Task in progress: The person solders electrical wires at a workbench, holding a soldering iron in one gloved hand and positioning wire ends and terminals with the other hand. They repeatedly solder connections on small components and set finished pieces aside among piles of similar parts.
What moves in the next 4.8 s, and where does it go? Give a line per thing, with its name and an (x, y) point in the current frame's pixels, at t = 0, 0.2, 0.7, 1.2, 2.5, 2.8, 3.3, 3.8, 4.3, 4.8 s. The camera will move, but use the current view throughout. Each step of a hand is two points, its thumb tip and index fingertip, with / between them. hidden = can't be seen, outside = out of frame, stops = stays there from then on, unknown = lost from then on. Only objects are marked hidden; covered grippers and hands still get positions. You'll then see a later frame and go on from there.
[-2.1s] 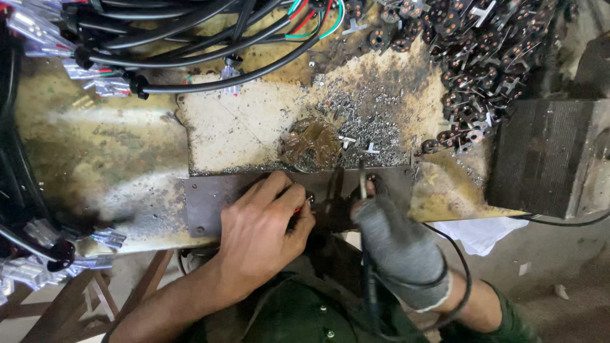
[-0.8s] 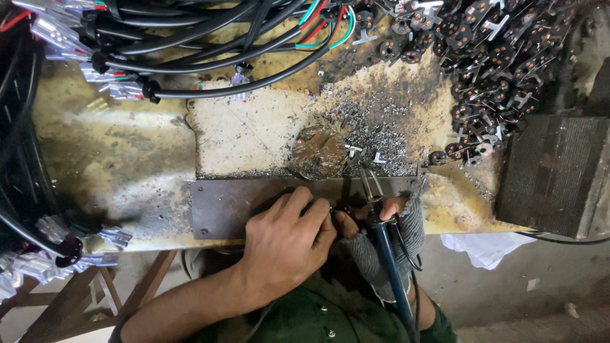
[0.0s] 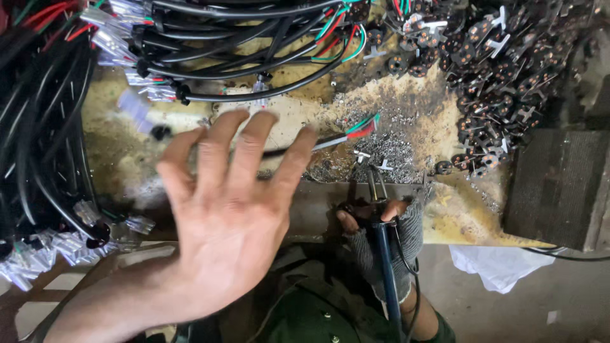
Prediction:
blue-handled soldering iron: (384, 243) (379, 243) (376, 241) (409, 258) (391, 244) (398, 242) (402, 246) (397, 245) (370, 244) (403, 267)
black cable with colored wires and clear terminals: (276, 152) (271, 119) stops
black cable with colored wires and clear terminals: hidden hidden (40, 255) (319, 256) (297, 236) (299, 238) (298, 236) (301, 197) (303, 206) (304, 229)
round black switch with metal T-piece: (351, 209) (346, 209) (345, 206) (338, 207) stops
left hand: (279, 185)/(290, 153) (189, 134)/(129, 99) (72, 180)/(29, 164) (315, 265)/(309, 248) (327, 220)/(321, 219) (328, 230)/(325, 222) (336, 232)/(332, 223) (308, 196)/(310, 186) (324, 198)/(313, 197) (329, 222)/(323, 216)
right hand: (345, 215)/(381, 210) (343, 218)/(377, 215) (340, 217)/(381, 217) (387, 238)/(403, 222) (343, 230)/(382, 218) (346, 224)/(385, 211) (354, 221)/(393, 216) (348, 224)/(388, 217) (335, 227)/(364, 216) (383, 239)/(397, 233)

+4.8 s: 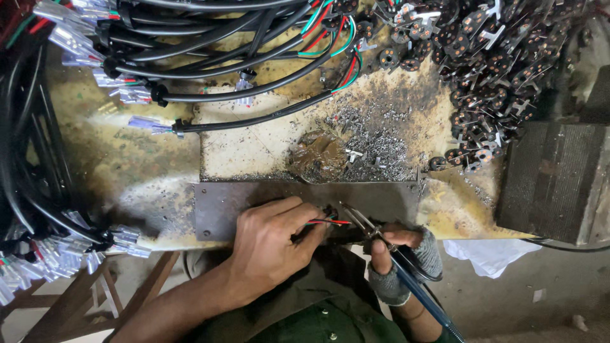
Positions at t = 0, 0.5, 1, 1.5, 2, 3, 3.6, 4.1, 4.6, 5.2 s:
blue-handled soldering iron: (398, 267) (374, 280) (384, 277) (382, 284) (385, 283) (384, 242) (395, 246) (395, 235) (396, 245) (390, 244)
black cable with colored wires and clear terminals: (296, 234) (307, 227) (308, 224) (307, 224) (308, 224) (314, 232) (323, 237) (323, 227) (301, 245) (313, 234)
left hand: (322, 226)/(316, 220) (326, 221)/(316, 215) (326, 221)/(314, 215) (325, 220)/(313, 216) (326, 221)/(314, 217) (327, 238)/(320, 220) (324, 250)/(324, 227) (327, 229)/(329, 211) (330, 231)/(328, 225) (330, 222)/(325, 216)
right hand: (377, 239)/(392, 232) (354, 249)/(357, 261) (359, 247)/(361, 250) (362, 258)/(371, 254) (361, 255)/(366, 258) (340, 227)/(383, 217) (347, 249)/(388, 226) (351, 226)/(384, 208) (353, 220)/(386, 215) (343, 217)/(372, 214)

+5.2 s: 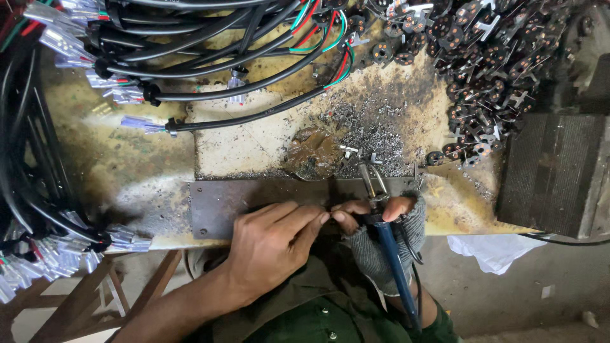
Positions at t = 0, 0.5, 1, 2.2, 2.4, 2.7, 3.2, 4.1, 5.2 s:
blue-handled soldering iron: (387, 240) (380, 240) (358, 240) (368, 276) (378, 271) (376, 272) (393, 270) (388, 269) (383, 275)
black cable with colored wires and clear terminals: (307, 231) (293, 207) (303, 229) (291, 226) (291, 226) (293, 224) stops
round black switch with metal T-piece: hidden (325, 212) (316, 205) stops
left hand: (323, 218)/(319, 212) (309, 194)/(301, 197) (315, 220)/(313, 212) (309, 213)/(299, 213) stops
right hand: (340, 214)/(368, 210) (340, 224)/(375, 219) (366, 214)/(356, 216) (350, 246)/(358, 242) (361, 240)/(370, 227) (359, 237)/(367, 230) (380, 237)/(386, 231) (372, 241)/(380, 232) (358, 242)/(353, 242)

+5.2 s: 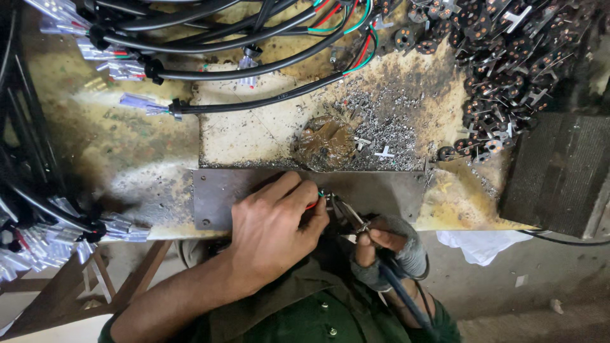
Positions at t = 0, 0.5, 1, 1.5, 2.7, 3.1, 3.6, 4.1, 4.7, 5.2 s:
blue-handled soldering iron: (385, 269) (448, 223) (480, 203) (482, 224) (365, 232) (422, 211) (377, 229) (369, 230) stops
black cable with colored wires and clear terminals: (306, 214) (308, 212) (309, 212) (308, 212) (308, 215) (309, 213) (308, 211) (278, 212) outside outside
round black switch with metal T-piece: hidden hidden (467, 161) (459, 175) (388, 172) (382, 181) (348, 196) (348, 195) (352, 196) (339, 199)
left hand: (323, 203)/(308, 206) (322, 205)/(307, 205) (322, 204)/(307, 206) (322, 204)/(307, 205) (322, 202)/(307, 203) (323, 202)/(309, 203) (324, 203)/(310, 205) (309, 211)/(284, 182) (103, 121)/outside outside
right hand: (361, 235)/(355, 235) (448, 181)/(464, 180) (462, 159)/(492, 164) (456, 184)/(538, 180) (374, 212)/(370, 201) (369, 185)/(422, 171) (339, 203)/(371, 200) (339, 196)/(363, 202) (335, 199)/(370, 205) (333, 196)/(366, 201)

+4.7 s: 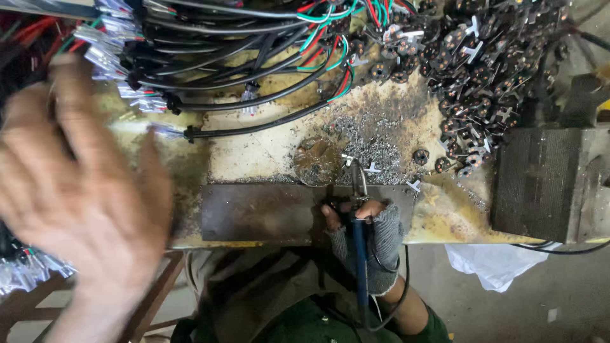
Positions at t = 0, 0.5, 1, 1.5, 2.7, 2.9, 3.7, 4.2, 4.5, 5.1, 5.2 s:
blue-handled soldering iron: (359, 238) (357, 240) (363, 242) (382, 241) (373, 233) (372, 237) (379, 237) (370, 238) (356, 245) (386, 266) (390, 267)
black cable with colored wires and clear terminals: hidden (8, 138) (121, 127) (301, 246) (278, 225) (278, 225) (284, 229) (284, 188) (287, 218) (288, 228) (288, 228)
round black switch with metal T-piece: (339, 205) (325, 208) (316, 205) stops
left hand: (134, 141)/(61, 81) (49, 184)/(8, 170) (147, 195)/(138, 175) (308, 260)/(296, 257) (302, 216)/(302, 204) (303, 218)/(302, 206) (314, 219)/(311, 210) (296, 183)/(291, 178) (309, 212)/(303, 208) (308, 220)/(304, 214) (308, 220)/(304, 212)
right hand: (328, 211)/(357, 214) (325, 207)/(354, 209) (337, 212)/(363, 206) (343, 223)/(373, 213) (328, 222)/(365, 202) (330, 213)/(364, 206) (331, 214)/(364, 206) (337, 222)/(368, 212) (366, 215)/(354, 222) (355, 235)/(374, 226) (367, 237)/(380, 231)

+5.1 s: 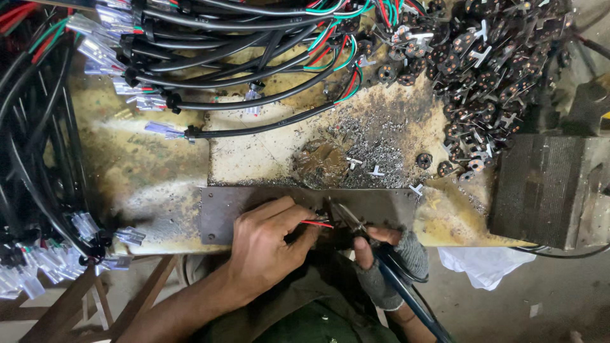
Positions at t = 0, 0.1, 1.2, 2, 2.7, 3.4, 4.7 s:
blue-handled soldering iron: (389, 271) (392, 271) (364, 289) (384, 281) (368, 290) (382, 264) (377, 247)
black cable with colored wires and clear terminals: (293, 233) (292, 233) (298, 227) (301, 223) (302, 221) (305, 225) (302, 235)
right hand: (358, 239)/(377, 230) (370, 241)/(383, 235) (347, 259)/(351, 263) (363, 242)/(367, 242) (349, 261)/(359, 264) (335, 253)/(352, 246) (331, 218)/(366, 213)

